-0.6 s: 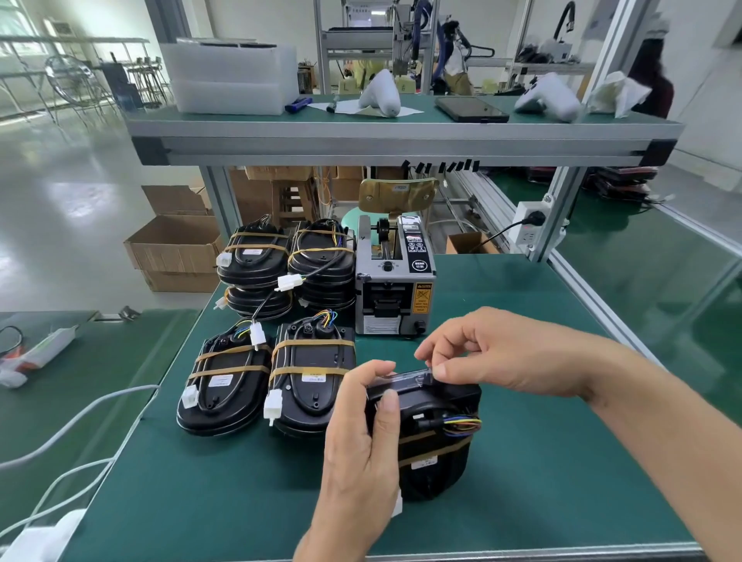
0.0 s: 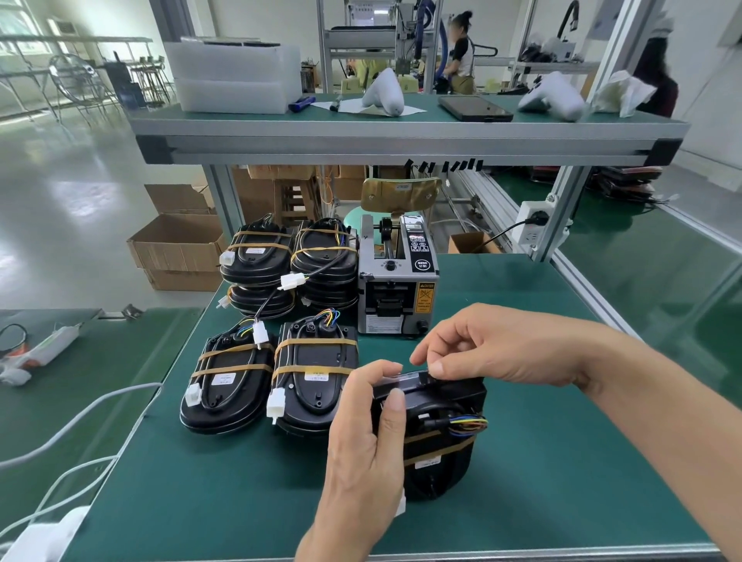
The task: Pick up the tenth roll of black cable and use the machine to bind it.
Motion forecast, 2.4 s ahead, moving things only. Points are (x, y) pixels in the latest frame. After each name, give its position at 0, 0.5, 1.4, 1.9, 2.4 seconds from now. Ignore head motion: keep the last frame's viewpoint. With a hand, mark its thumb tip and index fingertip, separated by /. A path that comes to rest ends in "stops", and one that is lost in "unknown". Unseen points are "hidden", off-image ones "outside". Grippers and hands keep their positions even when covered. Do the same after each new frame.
left hand: (395, 390)/(403, 367) (398, 388)/(415, 369) (401, 391)/(431, 372) (406, 392)/(434, 374) (401, 393)/(421, 375)
right hand: (424, 371)/(439, 386) (433, 373)/(445, 386) (433, 373)/(434, 381) (441, 373)/(446, 381) (416, 365)/(422, 364)

